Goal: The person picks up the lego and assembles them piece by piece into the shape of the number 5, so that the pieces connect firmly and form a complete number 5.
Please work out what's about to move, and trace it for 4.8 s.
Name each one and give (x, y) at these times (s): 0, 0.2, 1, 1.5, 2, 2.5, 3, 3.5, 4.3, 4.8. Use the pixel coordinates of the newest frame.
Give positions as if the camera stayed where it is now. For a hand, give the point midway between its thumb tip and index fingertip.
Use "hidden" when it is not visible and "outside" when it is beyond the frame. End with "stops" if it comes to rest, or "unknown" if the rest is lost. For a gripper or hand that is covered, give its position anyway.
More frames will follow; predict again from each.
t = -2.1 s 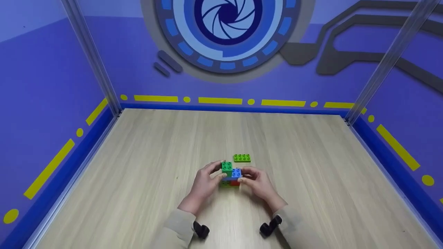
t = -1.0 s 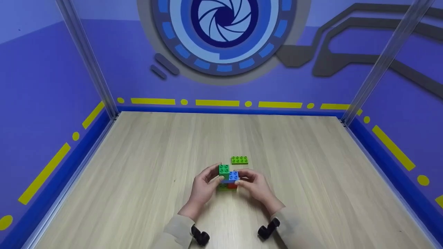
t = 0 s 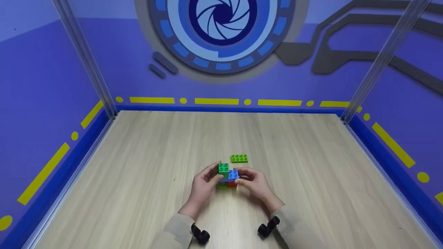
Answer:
right hand: (237, 177) (237, 177) (241, 172) (243, 170) (249, 164) (250, 158) (246, 160) stops

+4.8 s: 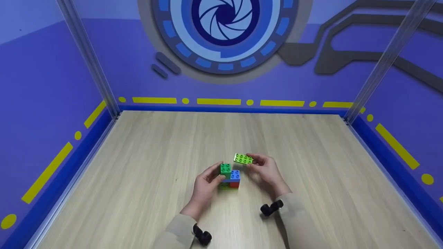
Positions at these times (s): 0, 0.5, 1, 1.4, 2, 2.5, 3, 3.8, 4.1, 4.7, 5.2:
lime green flat lego plate: (243, 159) (241, 158) (234, 162) (232, 165) stops
right hand: (250, 162) (248, 160) (241, 164) (239, 166) stops

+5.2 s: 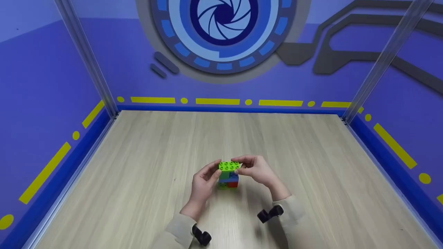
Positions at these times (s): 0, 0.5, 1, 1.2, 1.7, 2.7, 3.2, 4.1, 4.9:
multicolored lego brick stack: (228, 179) (228, 179) (228, 179) (227, 178) (225, 177) (222, 171) (224, 168) stops
lime green flat lego plate: (230, 166) (229, 166) (229, 166) (228, 164) (225, 161) (222, 155) stops

